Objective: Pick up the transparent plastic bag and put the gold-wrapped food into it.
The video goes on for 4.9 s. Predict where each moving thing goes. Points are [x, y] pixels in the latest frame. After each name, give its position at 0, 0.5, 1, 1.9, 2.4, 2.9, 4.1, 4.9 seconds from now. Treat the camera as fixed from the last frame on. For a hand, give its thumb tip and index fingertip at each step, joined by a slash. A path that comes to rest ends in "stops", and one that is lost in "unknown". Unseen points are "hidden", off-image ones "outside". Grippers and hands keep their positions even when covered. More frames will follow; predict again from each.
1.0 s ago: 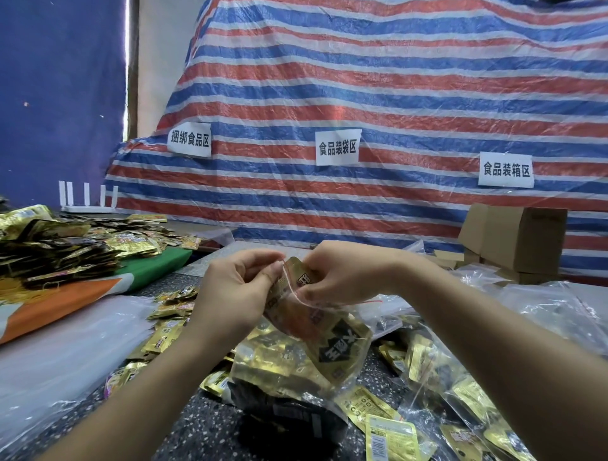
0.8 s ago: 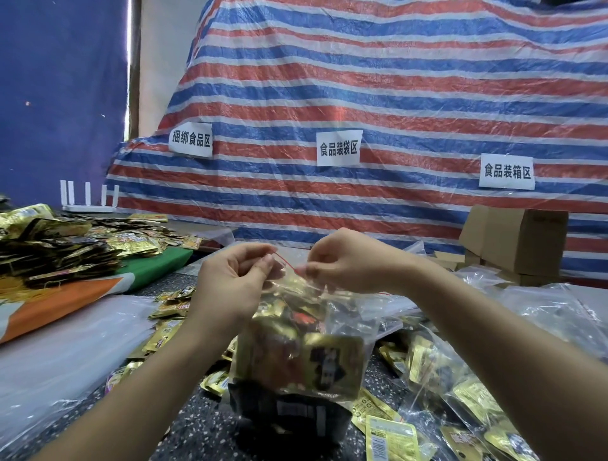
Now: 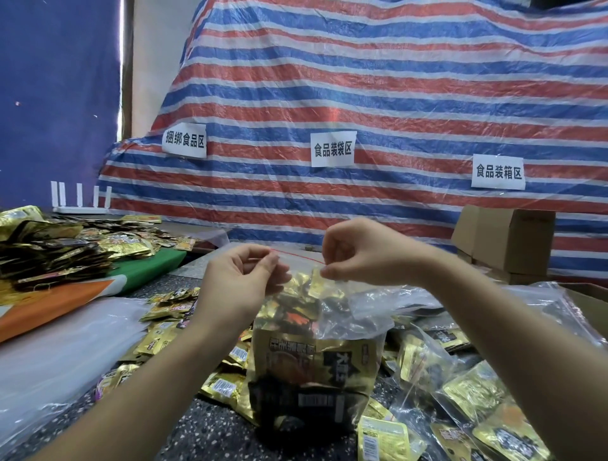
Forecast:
transparent zip bag with snack packets: [315, 344] [318, 348] [321, 348] [323, 347] [301, 331] [279, 308] [278, 309] [308, 387]
gold snack packet: [313, 359] [313, 371] [315, 372] [318, 369] [300, 347] [273, 327] [267, 328] [295, 372]
left hand: [271, 252]/[277, 253] [279, 259]/[290, 259] [284, 257]/[294, 262] [285, 252]/[295, 261] [291, 223]/[302, 241] [262, 194]/[271, 212] [255, 197]/[265, 211] [287, 277]/[298, 293]
right hand: [321, 272]/[331, 266] [280, 256]/[290, 267] [286, 257]/[288, 268] [293, 253]/[298, 267] [301, 236]/[307, 252] [325, 240]/[329, 253] [359, 270]/[361, 280] [283, 388]/[290, 366]

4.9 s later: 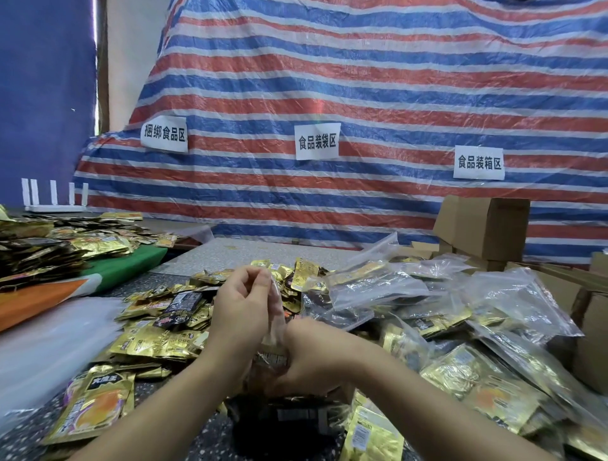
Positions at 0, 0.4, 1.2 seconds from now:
transparent zip bag with snack packets: [283, 380] [341, 253] [383, 265]
gold snack packet: [271, 366] [343, 237] hidden
left hand: [262, 270]/[273, 286] [235, 251]/[249, 258] [259, 293]/[266, 297]
right hand: [259, 383]/[267, 360] [334, 247]/[335, 243] [353, 286]/[367, 258]

